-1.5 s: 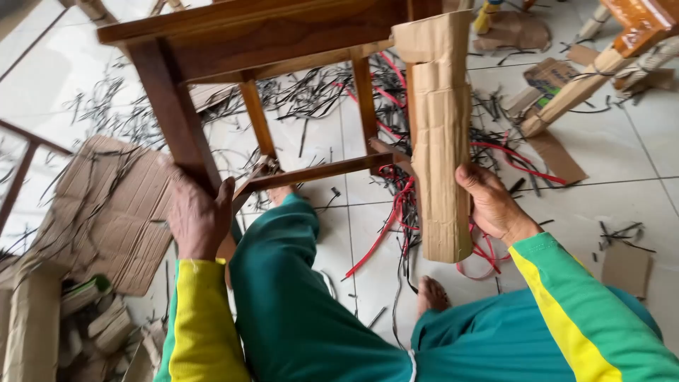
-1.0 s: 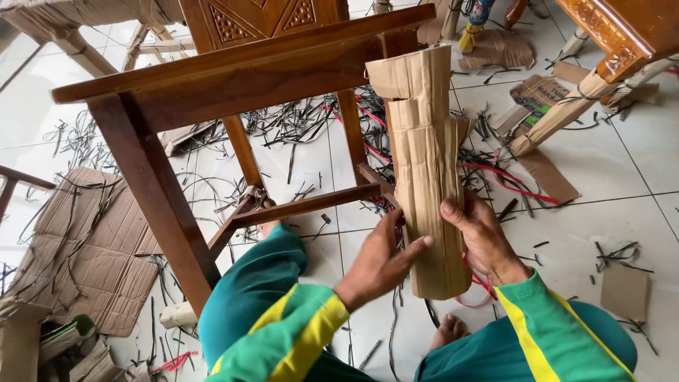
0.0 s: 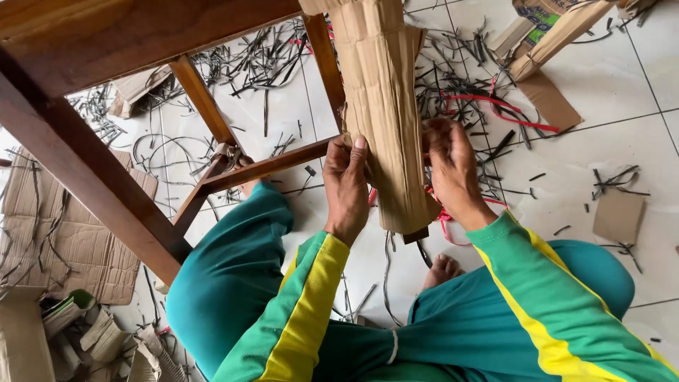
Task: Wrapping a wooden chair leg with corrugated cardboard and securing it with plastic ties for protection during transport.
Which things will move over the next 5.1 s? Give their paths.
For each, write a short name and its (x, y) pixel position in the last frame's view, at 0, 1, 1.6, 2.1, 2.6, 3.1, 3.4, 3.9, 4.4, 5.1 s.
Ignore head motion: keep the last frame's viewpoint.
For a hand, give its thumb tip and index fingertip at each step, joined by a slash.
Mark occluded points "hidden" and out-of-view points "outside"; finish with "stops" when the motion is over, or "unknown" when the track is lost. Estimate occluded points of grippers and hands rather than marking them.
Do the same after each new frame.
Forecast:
creased corrugated cardboard sheet: (380, 106) (382, 112) (384, 94) (381, 106) (374, 104) (367, 86) (349, 95) (346, 113) (353, 125) (358, 113)
knotted black plastic tie: hidden hidden hidden hidden hidden hidden hidden hidden (490, 114) (657, 104)
left hand: (357, 142)/(361, 147) (366, 160)/(371, 163) (380, 175)/(377, 161) (383, 203)/(388, 189) (376, 194)/(390, 191) (401, 199)/(400, 193) (397, 223)/(393, 213) (401, 234)/(397, 216) (379, 214)/(391, 218) (374, 207)/(388, 206)
right hand: (431, 130)/(424, 124) (399, 203)/(423, 174) (413, 198)/(418, 161) (430, 185)/(409, 174) (412, 203)/(418, 189) (411, 205)/(420, 182) (412, 208)/(407, 194) (471, 160)/(483, 147) (496, 116)/(493, 110) (642, 109)/(618, 110)

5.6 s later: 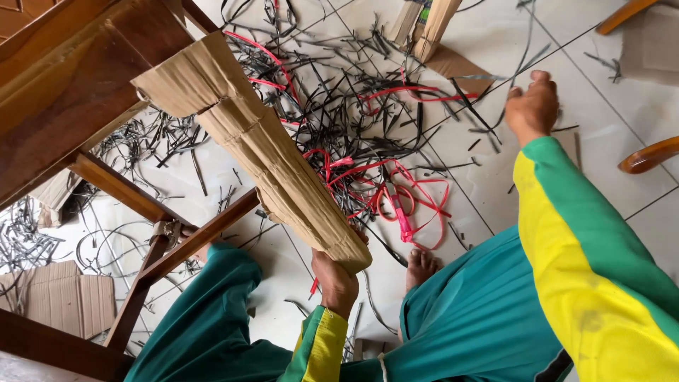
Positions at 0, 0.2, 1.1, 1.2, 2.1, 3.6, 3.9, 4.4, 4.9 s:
creased corrugated cardboard sheet: (257, 149) (243, 150) (278, 171) (277, 170) (281, 153) (254, 167) stops
knotted black plastic tie: (513, 79) (485, 90) stops
long black plastic tie: hidden hidden (419, 65) (438, 54) (350, 210) (326, 225) (328, 223) (336, 214) (335, 218)
left hand: (315, 238)/(334, 226) (318, 239)/(336, 228) (327, 246)/(345, 242) (324, 248)/(342, 241) (341, 262)/(333, 223) (329, 221)/(336, 237) (340, 225)/(341, 237) (333, 226)/(332, 222) (328, 231)/(332, 224)
right hand: (518, 91)/(533, 76) (429, 123)/(426, 121) (420, 55)/(423, 54) (456, 13)/(463, 7) (350, 214)/(353, 216) (360, 235)/(353, 238) (353, 241)/(350, 243) (351, 215)/(346, 217) (354, 218)/(347, 219)

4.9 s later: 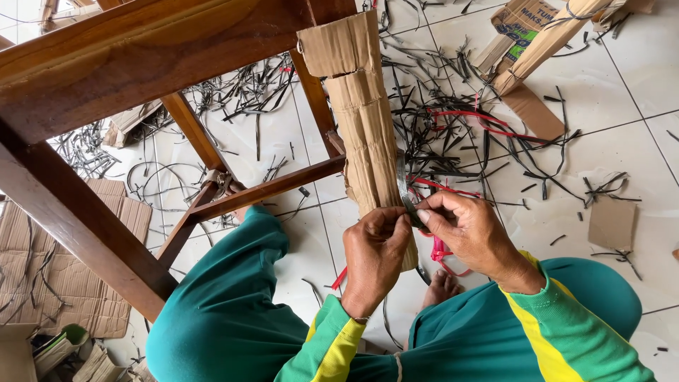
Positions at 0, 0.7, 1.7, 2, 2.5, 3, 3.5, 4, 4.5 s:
long black plastic tie: (412, 210) (416, 210) (400, 227) (407, 220) (443, 212) (416, 223) (414, 224) (413, 225) (416, 220)
left hand: (404, 219)/(407, 214) (415, 224)/(418, 224) (397, 205)/(403, 206) (413, 216)/(410, 220) (452, 247)/(432, 258) (417, 216)/(413, 220) (404, 214)/(415, 212) (404, 212)/(415, 212) (410, 218)/(411, 213)
right hand: (429, 216)/(420, 215) (425, 215)/(420, 211) (430, 254)/(429, 258) (433, 227)/(417, 225) (445, 206)/(442, 213) (409, 233)/(423, 242) (420, 225)/(417, 240) (423, 238)/(417, 240) (427, 217)/(422, 215)

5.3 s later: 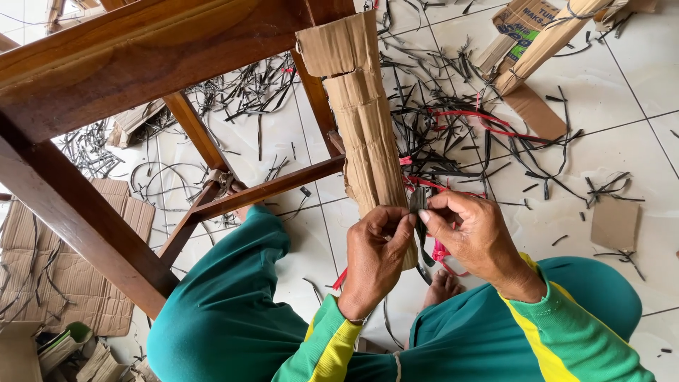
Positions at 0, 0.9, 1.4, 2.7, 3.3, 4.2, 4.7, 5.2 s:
long black plastic tie: (418, 219) (431, 203) (379, 225) (358, 218) (366, 233) (368, 244) (352, 236) (382, 240)
left hand: (411, 217)/(414, 219) (245, 195)/(250, 200) (356, 215)/(358, 221) (360, 211)/(366, 216) (370, 226)/(374, 233) (374, 226)/(380, 220) (345, 233)/(355, 235) (380, 251)/(385, 248)
right hand: (429, 215)/(426, 212) (614, 131)/(618, 128) (407, 269)/(393, 268) (383, 252)/(403, 215) (380, 237)/(403, 184) (371, 250)/(398, 192) (376, 235)/(403, 180) (375, 233)/(405, 191)

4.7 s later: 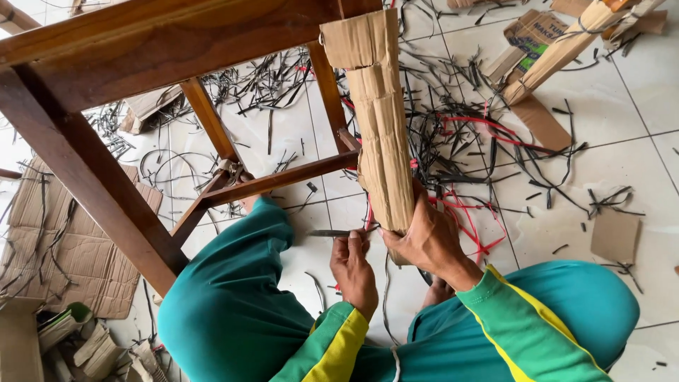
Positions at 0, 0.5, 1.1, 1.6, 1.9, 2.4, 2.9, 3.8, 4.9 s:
creased corrugated cardboard sheet: (378, 129) (380, 131) (391, 133) (391, 124) stops
long black plastic tie: (361, 232) (390, 236) (419, 235) (423, 236) (419, 235) (422, 231) (420, 230) (419, 223) (415, 224)
left hand: (354, 229)/(363, 231) (389, 247)/(394, 244) (412, 236)/(416, 232) (419, 245)/(429, 222) (423, 236)/(426, 225) (417, 228)/(424, 225) (421, 226)/(426, 226) (421, 229)/(426, 223) (406, 225)/(414, 230)
right hand: (384, 232)/(413, 179) (383, 229)/(414, 190) (435, 232)/(430, 229) (424, 262)/(421, 244) (423, 264)/(417, 244) (429, 239)/(427, 240) (422, 224)/(429, 233) (436, 229)/(426, 225) (436, 224)/(430, 211)

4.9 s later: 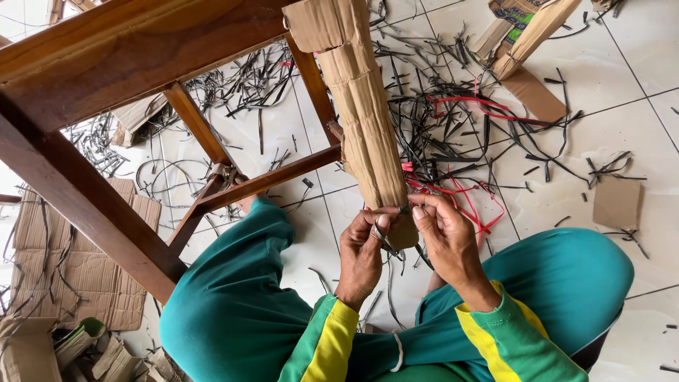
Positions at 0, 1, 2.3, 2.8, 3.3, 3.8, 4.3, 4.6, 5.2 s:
left hand: (386, 216)/(395, 220) (388, 219)/(396, 226) (350, 202)/(357, 211) (341, 214)/(354, 219) (347, 214)/(358, 227) (412, 250)/(411, 254) (380, 220)/(389, 234) (385, 220)/(393, 230) (404, 234)/(417, 225)
right hand: (418, 213)/(411, 200) (415, 208)/(413, 208) (441, 184)/(430, 197) (440, 175)/(429, 187) (437, 174)/(429, 187) (439, 183)/(428, 196) (436, 183)/(423, 197) (437, 183)/(423, 196) (423, 178)/(416, 187)

